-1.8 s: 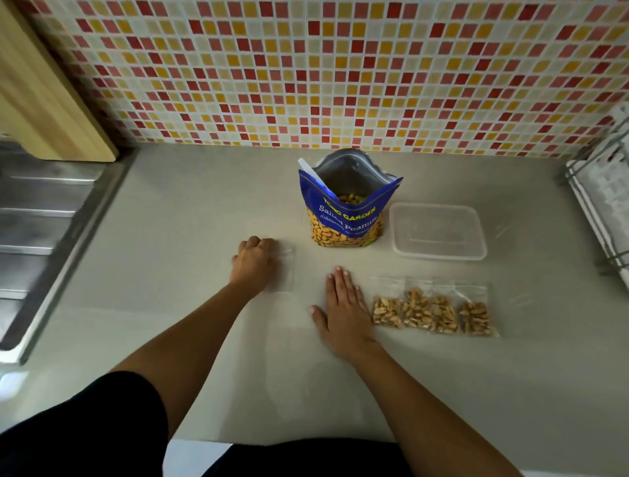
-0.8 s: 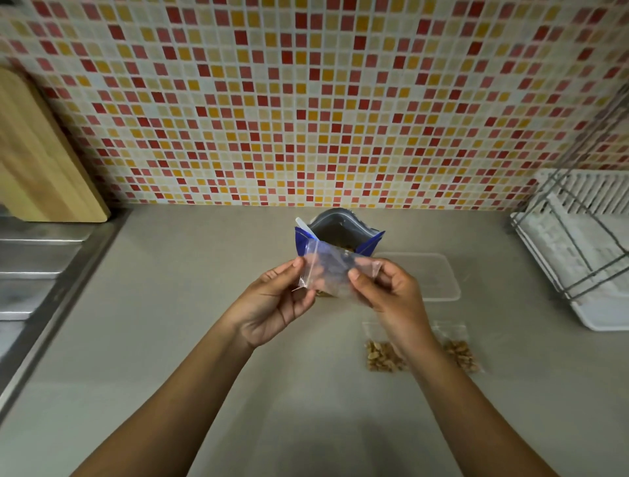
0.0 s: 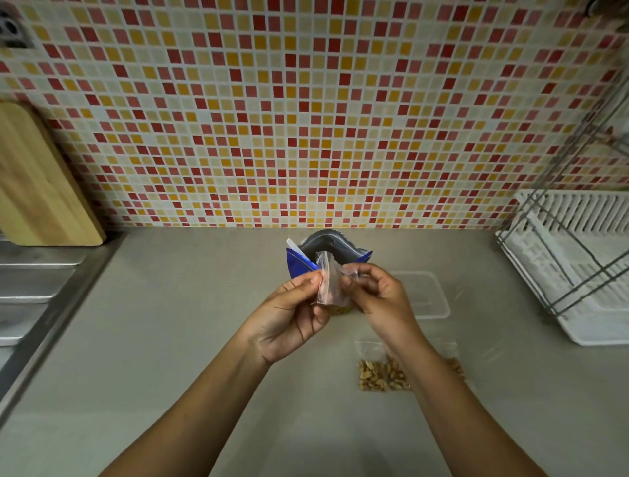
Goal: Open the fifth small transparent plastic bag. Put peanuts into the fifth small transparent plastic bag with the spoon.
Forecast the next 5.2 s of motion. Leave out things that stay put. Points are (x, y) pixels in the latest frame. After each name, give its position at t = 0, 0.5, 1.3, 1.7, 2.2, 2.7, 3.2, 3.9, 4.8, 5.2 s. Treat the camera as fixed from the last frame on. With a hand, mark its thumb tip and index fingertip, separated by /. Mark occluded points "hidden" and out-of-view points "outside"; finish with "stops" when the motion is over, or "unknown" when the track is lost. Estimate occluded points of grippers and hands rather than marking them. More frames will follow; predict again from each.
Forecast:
white plastic spoon: (296, 248) hidden hidden hidden (319, 257) (316, 261) (317, 266) (322, 254) (293, 224) (324, 203)
small clear zip bag: (335, 280) (338, 264) (339, 257) (352, 256) (370, 258) (369, 261) (370, 265) (377, 261) (354, 253) (346, 249)
left hand: (328, 275)/(333, 274) (301, 259)/(308, 258) (317, 250)/(322, 253) (327, 233)/(324, 237) (311, 239)/(308, 241) (319, 236)/(312, 237) (310, 243)/(310, 255) (304, 228)/(311, 234) (262, 197)/(269, 200) (312, 159)/(316, 173)
right hand: (340, 277)/(341, 267) (362, 261)/(369, 242) (319, 281)/(332, 228) (335, 261)/(344, 234) (352, 256)/(361, 237) (354, 262)/(358, 244) (352, 267)/(357, 247) (361, 258)/(369, 237) (335, 263)/(348, 232) (326, 248)/(341, 224)

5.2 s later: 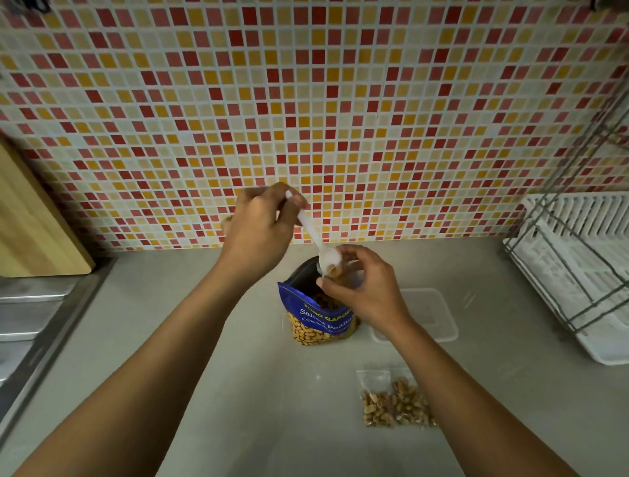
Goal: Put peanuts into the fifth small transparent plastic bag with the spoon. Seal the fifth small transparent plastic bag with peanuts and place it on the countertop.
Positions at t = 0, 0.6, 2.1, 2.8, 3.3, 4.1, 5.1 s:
white plastic spoon: (313, 231) (318, 285) (303, 275) (297, 242) (295, 255) (291, 283) (291, 283)
small clear zip bag: (340, 278) (367, 293) (382, 290) (349, 280) (361, 285) (359, 314) (348, 401)
left hand: (295, 187)/(301, 200) (310, 265)/(307, 263) (273, 260)/(277, 262) (270, 208)/(277, 217) (280, 228)/(284, 233) (348, 337)/(352, 332) (335, 382)/(320, 379)
right hand: (318, 279)/(334, 251) (350, 286)/(361, 267) (359, 283)/(369, 258) (322, 288)/(340, 254) (350, 260)/(367, 258) (367, 294)/(368, 291) (355, 358)/(358, 349)

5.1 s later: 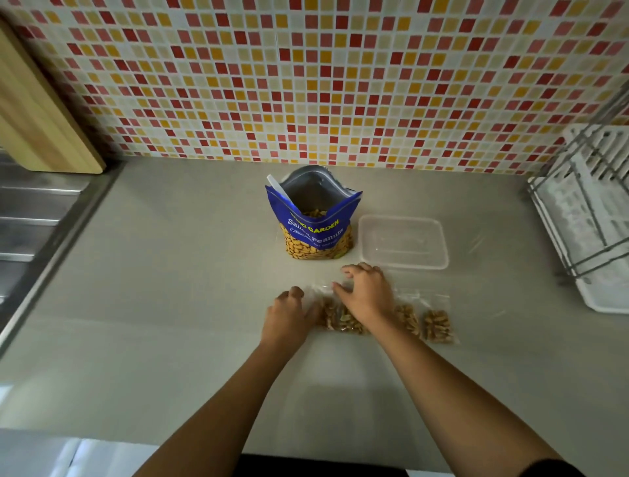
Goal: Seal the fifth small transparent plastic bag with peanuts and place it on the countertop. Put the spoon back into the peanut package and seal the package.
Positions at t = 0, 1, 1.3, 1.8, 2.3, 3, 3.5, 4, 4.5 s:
white plastic spoon: (278, 188) (213, 188) (246, 242) (241, 244) (240, 238) stops
left hand: (314, 289)/(302, 286) (208, 210)/(211, 207) (237, 270)/(241, 259) (257, 250)/(244, 233) (271, 193)/(275, 183) (352, 189)/(351, 187) (301, 180)/(301, 176) (265, 180)/(268, 178) (292, 223)/(280, 215)
right hand: (338, 273)/(344, 266) (355, 200)/(355, 189) (356, 203)/(355, 192) (355, 204)/(354, 193) (361, 198)/(362, 195) (362, 198)/(362, 196) (353, 193)/(356, 193) (357, 195)/(358, 194) (336, 214)/(350, 210)

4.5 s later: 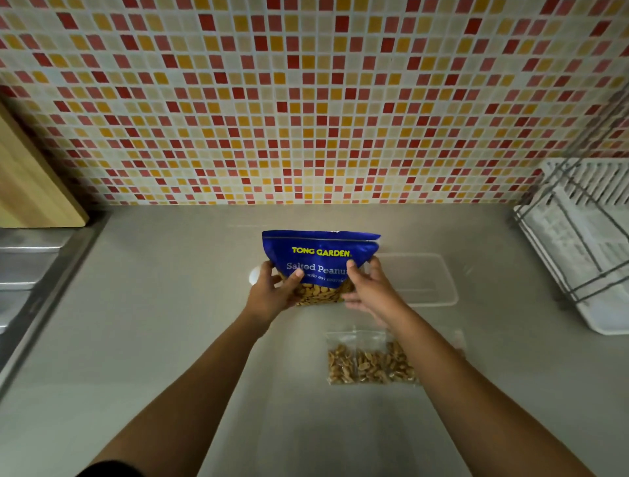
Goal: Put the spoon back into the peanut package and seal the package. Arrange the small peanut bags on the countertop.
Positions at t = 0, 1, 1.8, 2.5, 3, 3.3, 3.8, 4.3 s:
blue salted peanut package: (320, 266) (312, 194) (312, 200) stops
small clear zip bag: (341, 359) (341, 359) (340, 358) (315, 329) (327, 325) (329, 324) (292, 338) (276, 375)
left hand: (301, 271)/(285, 262) (295, 212)/(272, 213) (327, 339)/(322, 331) (317, 301)/(319, 298) (326, 283)/(326, 281) (319, 275)/(317, 273) (293, 304)/(292, 293) (281, 364)/(272, 354)
right hand: (346, 259)/(357, 252) (325, 209)/(337, 210) (350, 334)/(346, 317) (330, 303)/(331, 302) (332, 289)/(333, 293) (341, 283)/(341, 285) (316, 285)/(315, 288) (301, 334)/(304, 332)

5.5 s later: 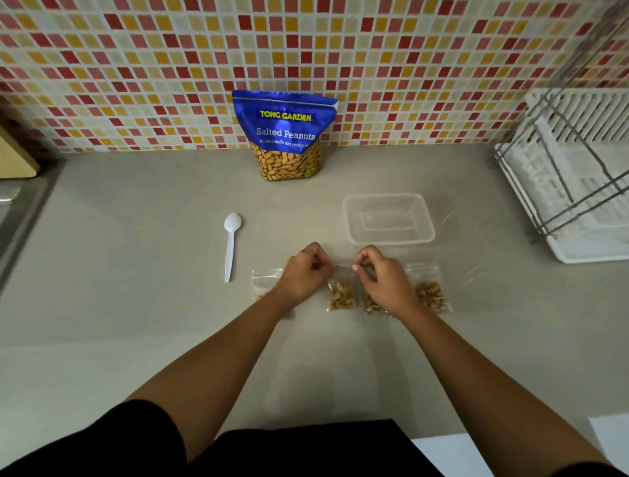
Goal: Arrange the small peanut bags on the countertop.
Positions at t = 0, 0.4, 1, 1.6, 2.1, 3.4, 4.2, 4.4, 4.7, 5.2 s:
small clear zip bag: (341, 288) (311, 265) (308, 251) (312, 245) (308, 274) (302, 296) stops
small clear zip bag: (374, 303) (374, 303) (374, 303) (374, 303) hidden (384, 294) (329, 261) (334, 259) (343, 258) (334, 274)
left hand: (329, 265)/(325, 264) (307, 245)/(309, 241) (313, 230)/(310, 231) (297, 225)/(293, 226) (299, 293)/(292, 284) (367, 276)/(363, 273) (326, 240)/(325, 242) (333, 238)/(331, 240) (324, 235)/(320, 238) (323, 289)/(317, 275)
right hand: (354, 266)/(356, 261) (327, 244)/(327, 243) (324, 230)/(321, 230) (330, 224)/(327, 226) (327, 250)/(327, 250) (389, 276)/(387, 271) (335, 240)/(332, 239) (341, 238)/(338, 239) (355, 233)/(350, 235) (347, 247)/(345, 250)

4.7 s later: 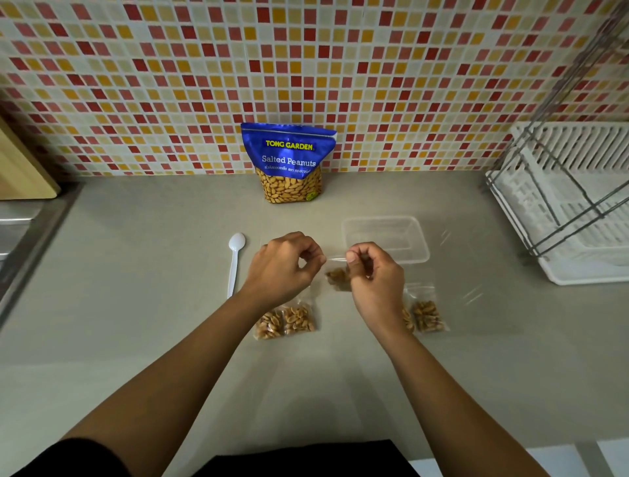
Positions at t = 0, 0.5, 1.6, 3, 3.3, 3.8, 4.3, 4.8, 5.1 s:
small clear zip bag: (338, 273) (330, 290) (331, 306) stops
small clear zip bag: (406, 316) (406, 316) (409, 310) (400, 282) (383, 295) (358, 308) (381, 294) stops
small clear zip bag: (426, 310) (426, 310) (426, 310) (426, 310) (426, 310) (426, 310) (433, 309) (429, 312) (411, 306)
left hand: (321, 253)/(318, 256) (321, 305)/(315, 291) (380, 291)/(372, 280) (316, 275)/(317, 279) (351, 304)/(352, 292) (334, 313)/(320, 306) (384, 300)/(380, 288) (410, 297)/(407, 286) (388, 284)/(390, 275)
right hand: (350, 251)/(346, 253) (344, 266)/(342, 268) (402, 291)/(398, 283) (389, 260)/(387, 264) (364, 261)/(363, 266) (346, 289)/(345, 284) (432, 280)/(434, 274) (428, 295)/(431, 293) (405, 284)/(404, 283)

